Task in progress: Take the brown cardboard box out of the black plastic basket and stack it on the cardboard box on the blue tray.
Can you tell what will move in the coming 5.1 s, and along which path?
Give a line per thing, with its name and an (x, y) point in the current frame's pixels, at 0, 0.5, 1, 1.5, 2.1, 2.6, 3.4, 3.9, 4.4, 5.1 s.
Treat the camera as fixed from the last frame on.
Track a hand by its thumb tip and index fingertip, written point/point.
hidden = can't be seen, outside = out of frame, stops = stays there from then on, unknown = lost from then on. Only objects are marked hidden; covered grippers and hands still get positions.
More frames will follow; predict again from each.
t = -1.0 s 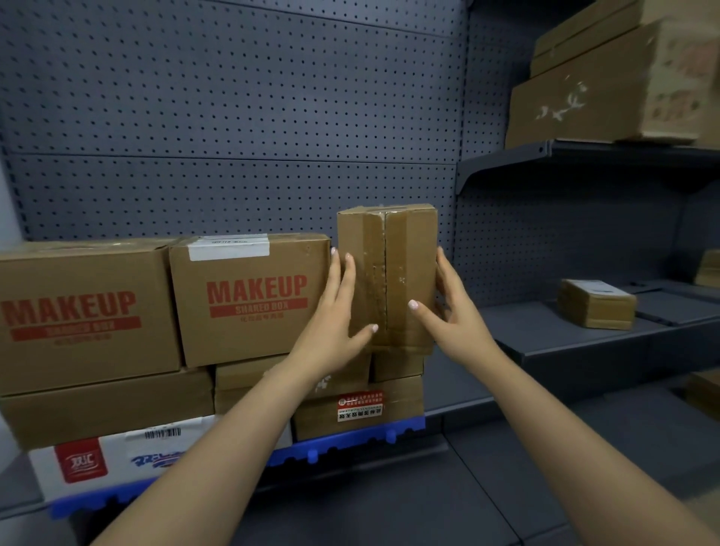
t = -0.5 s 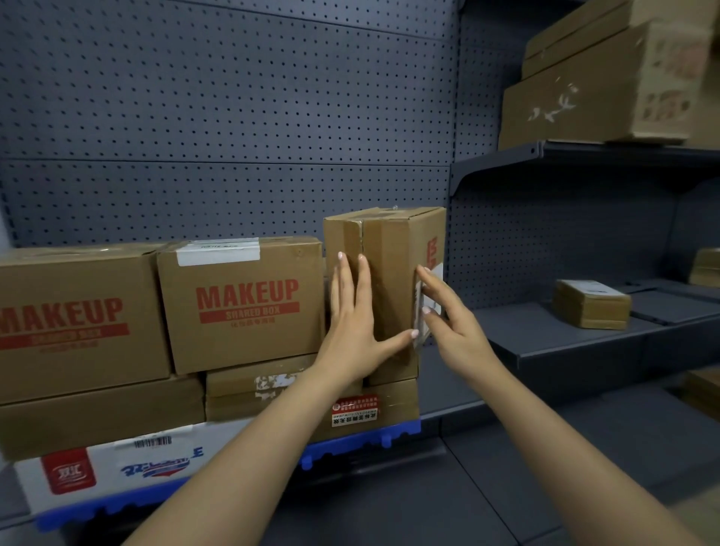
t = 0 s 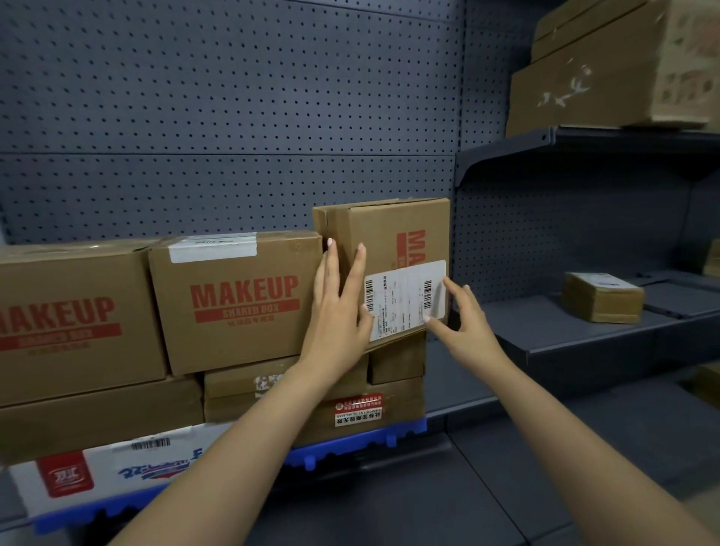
left hand: (365, 303)/(363, 242) (365, 337)/(360, 275) (351, 337)/(351, 279) (356, 349)/(348, 289) (336, 358)/(327, 303) (336, 361)/(328, 304) (318, 374)/(315, 317) (311, 374)/(304, 312) (286, 375)/(275, 313) (202, 370)/(166, 307)
right hand: (423, 316)/(443, 275) (414, 332)/(437, 278) (408, 329)/(435, 276) (400, 334)/(435, 280) (369, 352)/(435, 284) (365, 351)/(436, 285) (359, 354)/(432, 286) (377, 342)/(432, 286) (375, 358)/(428, 299) (274, 368)/(299, 304)

